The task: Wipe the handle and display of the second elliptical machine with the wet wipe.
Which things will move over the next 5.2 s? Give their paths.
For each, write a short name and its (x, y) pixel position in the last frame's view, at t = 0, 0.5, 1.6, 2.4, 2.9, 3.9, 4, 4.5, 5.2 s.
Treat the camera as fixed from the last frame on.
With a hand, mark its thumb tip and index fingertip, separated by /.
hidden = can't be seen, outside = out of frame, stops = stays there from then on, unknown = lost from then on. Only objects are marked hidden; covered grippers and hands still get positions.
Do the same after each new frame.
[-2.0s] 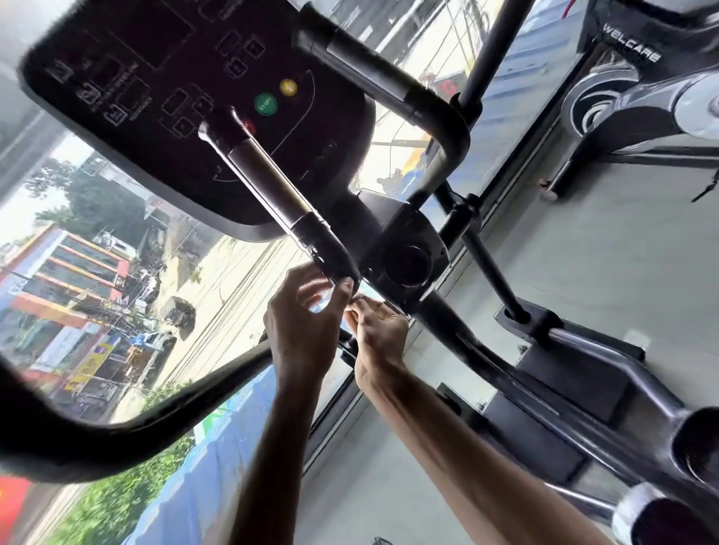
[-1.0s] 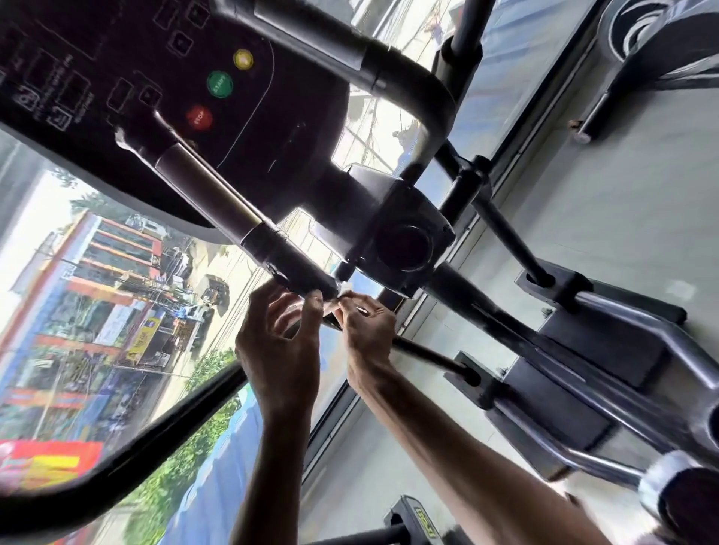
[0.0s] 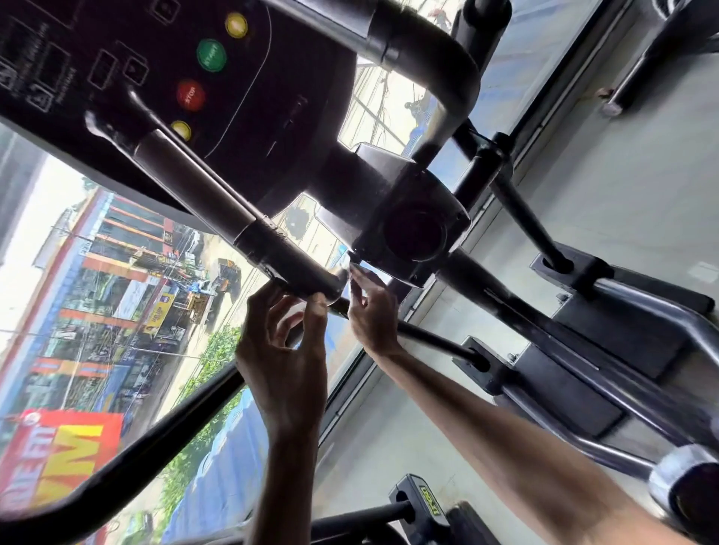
white wet wipe: (353, 270) (350, 263) (345, 261) (339, 282) (319, 254) (161, 168) (155, 210) (164, 225) (105, 164)
left hand: (315, 296)/(298, 278) (314, 294)/(299, 280) (314, 298)/(298, 281) (294, 293)/(256, 260) (259, 290)/(243, 259) (226, 279)/(220, 250) (231, 281)/(223, 247) (267, 287)/(244, 275) (257, 310)/(281, 290)
right hand: (352, 282)/(352, 268) (355, 281)/(350, 256) (364, 287)/(348, 253) (336, 268)/(325, 241) (316, 251)/(301, 238) (202, 193)/(173, 180) (189, 209)/(164, 212) (174, 213)/(185, 231) (100, 138)/(131, 154)

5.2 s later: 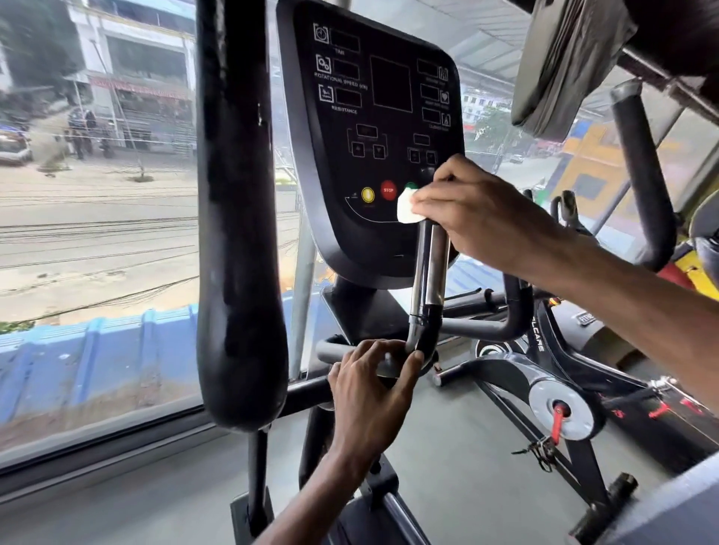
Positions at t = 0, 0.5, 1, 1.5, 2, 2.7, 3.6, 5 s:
white wet wipe: (410, 207) (397, 340) (376, 415) (352, 391) (382, 351) (329, 358) (326, 345) (406, 346)
left hand: (417, 353)/(411, 349) (398, 384)/(388, 358) (379, 410)/(375, 404) (335, 385)/(347, 384) (371, 379)/(373, 354) (333, 390)/(336, 359) (316, 350)/(329, 339) (395, 360)/(400, 330)
right hand: (443, 211)/(427, 220) (426, 349)/(405, 340) (394, 415)/(387, 407) (428, 400)/(430, 391) (422, 374)/(429, 359) (419, 376)/(429, 361) (407, 374)/(426, 357) (439, 367)/(431, 358)

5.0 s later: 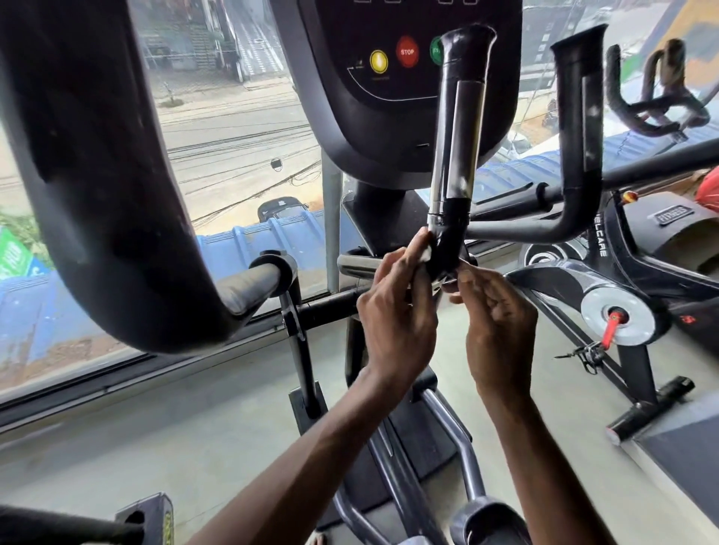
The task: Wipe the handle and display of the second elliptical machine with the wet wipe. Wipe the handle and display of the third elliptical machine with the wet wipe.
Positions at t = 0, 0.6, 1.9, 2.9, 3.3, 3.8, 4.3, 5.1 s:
white wet wipe: (425, 252) (345, 261) (351, 280) outside hidden hidden hidden hidden
left hand: (412, 269)/(418, 233) (354, 283)/(355, 253) (357, 291)/(351, 273) outside outside unknown
right hand: (464, 275)/(454, 264) (449, 285)/(452, 268) (432, 286)/(450, 271) outside unknown

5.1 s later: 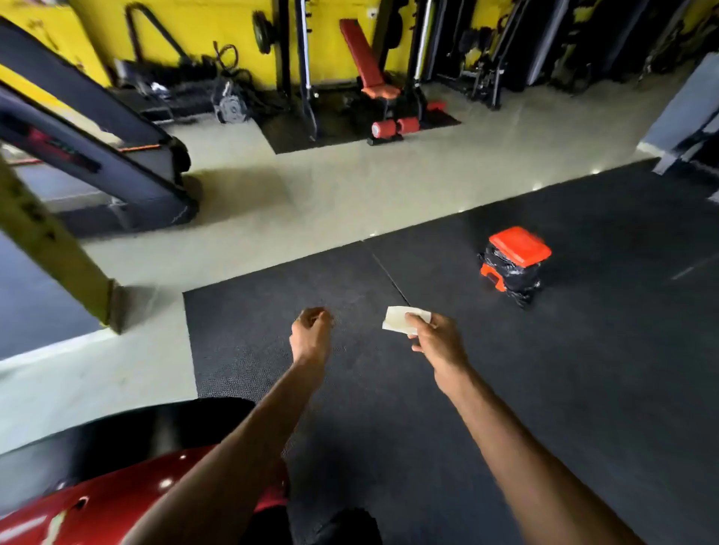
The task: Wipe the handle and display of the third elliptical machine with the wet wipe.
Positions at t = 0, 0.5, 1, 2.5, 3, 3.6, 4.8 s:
white wet wipe: (404, 320) (259, 241) (104, 212) hidden hidden hidden hidden
left hand: (324, 317)/(328, 313) (202, 269)/(199, 269) (63, 265)/(53, 271) unknown
right hand: (409, 317)/(407, 319) (254, 238)/(255, 239) (98, 218)/(101, 213) unknown

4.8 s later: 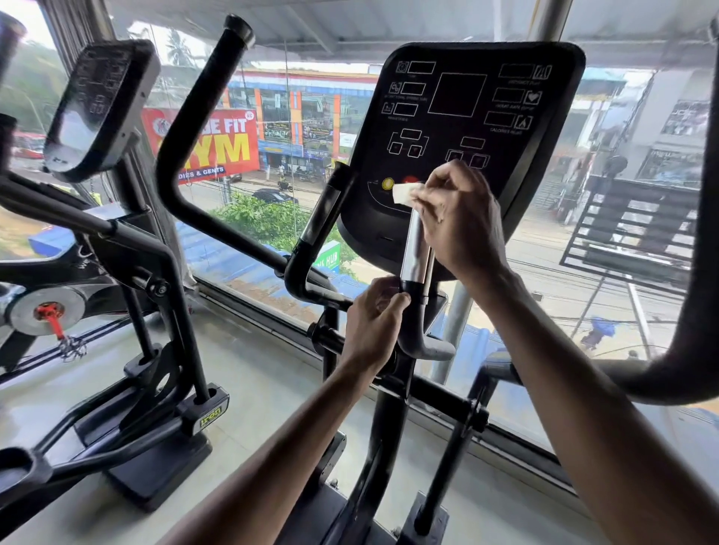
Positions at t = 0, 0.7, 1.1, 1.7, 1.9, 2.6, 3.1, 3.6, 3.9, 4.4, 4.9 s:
white wet wipe: (407, 194) (403, 178) (404, 187) (392, 286) (391, 307) (394, 326) (413, 360) (437, 364) (443, 360) (436, 353) (445, 353)
left hand: (403, 295)/(414, 288) (403, 295)/(410, 291) (404, 295)/(409, 285) (357, 262)/(396, 279) (364, 259)/(404, 283) (400, 283)/(411, 284) (418, 314)/(410, 300) (416, 337)/(403, 314) (417, 343)/(400, 305) (422, 347)/(405, 311) (424, 353)/(402, 310)
right hand: (413, 198)/(415, 194) (421, 167)/(416, 179) (424, 185)/(421, 183) (411, 285)/(412, 282) (408, 312)/(409, 306) (410, 337)/(410, 326) (414, 366)/(416, 362) (429, 360)/(427, 362) (441, 357)/(436, 359) (437, 360)/(433, 359) (447, 359)/(445, 357)

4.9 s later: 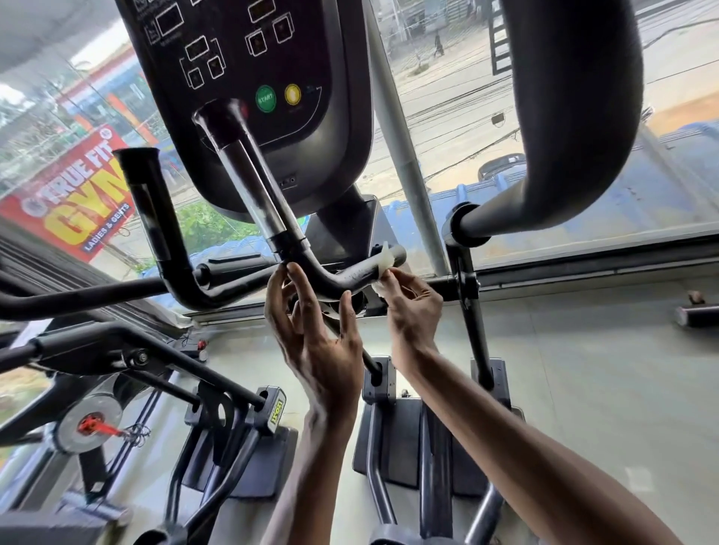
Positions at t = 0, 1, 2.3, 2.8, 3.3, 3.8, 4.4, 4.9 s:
white wet wipe: (384, 265) (409, 245) (394, 247) (368, 254) (345, 265) (330, 270) (314, 260) (247, 146)
left hand: (343, 293)/(290, 269) (340, 291)/(288, 269) (337, 294)/(285, 268) (327, 295)/(284, 271) (323, 295)/(284, 271) (314, 297)/(283, 269) (295, 288)/(272, 253) (281, 261)/(261, 225)
right hand: (388, 270)/(386, 269) (401, 240)/(395, 244) (408, 221)/(384, 245) (394, 259)/(378, 247) (376, 270)/(361, 253) (356, 282)/(343, 264) (328, 268)/(327, 267) (267, 170)/(270, 156)

